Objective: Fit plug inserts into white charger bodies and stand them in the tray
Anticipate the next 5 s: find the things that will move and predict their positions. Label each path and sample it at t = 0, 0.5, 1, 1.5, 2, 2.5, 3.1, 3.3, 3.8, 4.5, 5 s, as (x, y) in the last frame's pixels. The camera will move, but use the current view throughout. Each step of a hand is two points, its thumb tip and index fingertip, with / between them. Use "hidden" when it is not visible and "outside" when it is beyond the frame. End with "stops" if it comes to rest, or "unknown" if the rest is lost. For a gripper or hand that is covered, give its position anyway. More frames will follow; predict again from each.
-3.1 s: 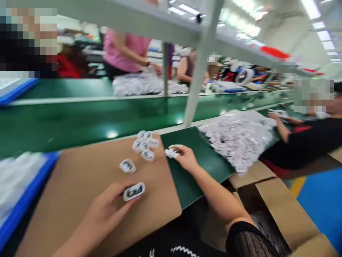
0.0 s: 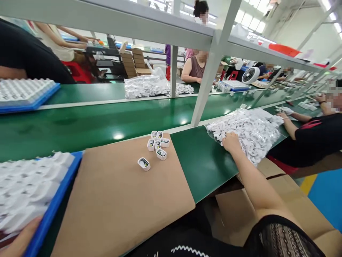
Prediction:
white charger body: (144, 163) (144, 163) (144, 163) (144, 163) (146, 178) (145, 180) (144, 180) (145, 180) (148, 178) (146, 180) (149, 178)
white plug insert: hidden hidden hidden (194, 151) (173, 161) (152, 174) (150, 176) (148, 177) (148, 170) (145, 177) (147, 172)
handful of white plug inserts: hidden hidden (213, 146) (201, 155) stops

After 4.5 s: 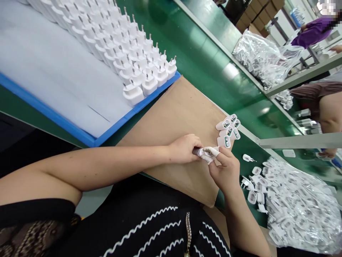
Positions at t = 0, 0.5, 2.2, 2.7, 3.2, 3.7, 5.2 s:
white charger body: (200, 152) (202, 154) (122, 88) (122, 88) (122, 88) (122, 88) hidden
white plug insert: (206, 153) (212, 152) (120, 83) (120, 83) (120, 83) (120, 83) hidden
white charger body: (224, 141) (224, 141) (224, 141) (226, 137) (206, 156) (207, 156) (199, 142)
white plug insert: hidden hidden (246, 164) (237, 172) (224, 165) (220, 162) (204, 145)
right hand: (212, 157)/(209, 161) (213, 153)/(213, 147) (247, 165)/(248, 160) (243, 175)/(239, 164) (226, 168)/(226, 161) (221, 166)/(221, 159) (234, 159)/(246, 147)

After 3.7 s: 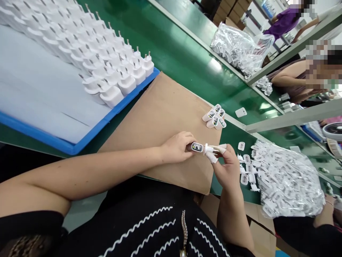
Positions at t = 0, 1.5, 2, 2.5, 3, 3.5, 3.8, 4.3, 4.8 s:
white charger body: (197, 147) (184, 133) (82, 83) hidden hidden hidden hidden hidden hidden
white plug insert: (208, 149) (188, 134) (80, 78) hidden hidden hidden hidden hidden hidden
white charger body: hidden (226, 99) (226, 99) (226, 99) (204, 91) (196, 146) (192, 147) (189, 147) (187, 147)
white plug insert: hidden hidden (233, 145) (221, 146) (221, 146) (213, 148) (205, 155) (194, 148) (191, 146)
left hand: (194, 152)/(197, 148) (181, 138)/(182, 131) (85, 84)/(90, 78) (201, 100)/(207, 87) (204, 92)/(203, 88) (195, 149)/(197, 145) (191, 154)/(194, 144) (192, 152)/(193, 147) (191, 152)/(192, 148)
right hand: (209, 153)/(208, 146) (222, 145)/(231, 133) (232, 150)/(231, 146) (220, 149)/(221, 142) (220, 146)/(224, 140) (217, 151)/(215, 141) (205, 155)/(204, 148) (202, 150)/(194, 146) (203, 149)/(193, 147)

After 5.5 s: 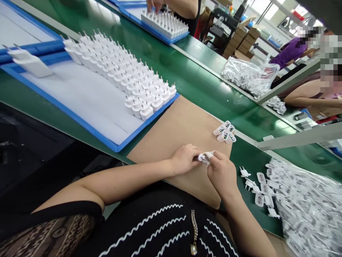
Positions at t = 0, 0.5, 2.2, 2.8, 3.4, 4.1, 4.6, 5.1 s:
white charger body: (219, 130) (219, 130) (219, 130) (218, 131) (217, 138) (203, 154) stops
white plug insert: hidden hidden (232, 164) (240, 173) (231, 167) (209, 155) (204, 154) (205, 155)
left hand: (203, 163)/(203, 160) (203, 163)/(204, 158) (139, 109)/(133, 86) (216, 135)/(216, 134) (217, 146)/(218, 140) (204, 159)/(204, 156) stops
right hand: (214, 161)/(209, 163) (209, 159)/(206, 156) (235, 168)/(234, 159) (244, 173)/(238, 167) (232, 167)/(231, 163) (216, 160)/(211, 152) (215, 157)/(207, 159) (209, 159)/(210, 146)

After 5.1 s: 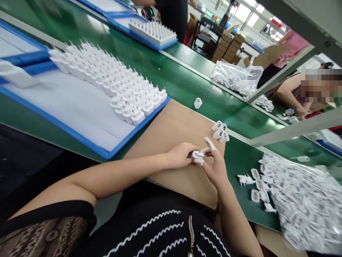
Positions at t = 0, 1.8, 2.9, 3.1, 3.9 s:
white charger body: (198, 104) (205, 103) (198, 156) stops
white plug insert: hidden (236, 177) (202, 158) stops
left hand: (197, 161)/(200, 158) (210, 108)/(202, 105) (200, 163)/(199, 159) stops
right hand: (203, 159)/(203, 146) (235, 176)/(236, 168) (210, 163)/(202, 161) (211, 162)/(204, 163) (211, 162)/(205, 164)

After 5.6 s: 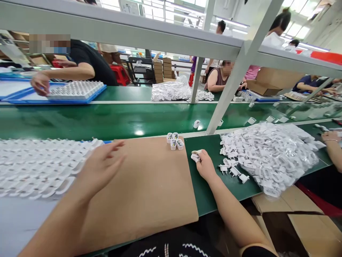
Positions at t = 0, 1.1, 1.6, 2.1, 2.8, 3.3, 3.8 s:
white charger body: (169, 138) hidden (160, 178) (158, 178) (158, 179) (32, 195) hidden
white plug insert: (196, 156) (191, 158) (169, 173) (151, 179) (159, 178) (10, 203) hidden
right hand: (198, 159)/(192, 155) (190, 158)/(190, 155) (171, 174)/(168, 169) (162, 178)/(153, 175) (163, 181)/(154, 170) (204, 151)/(210, 142) (213, 151)/(215, 145)

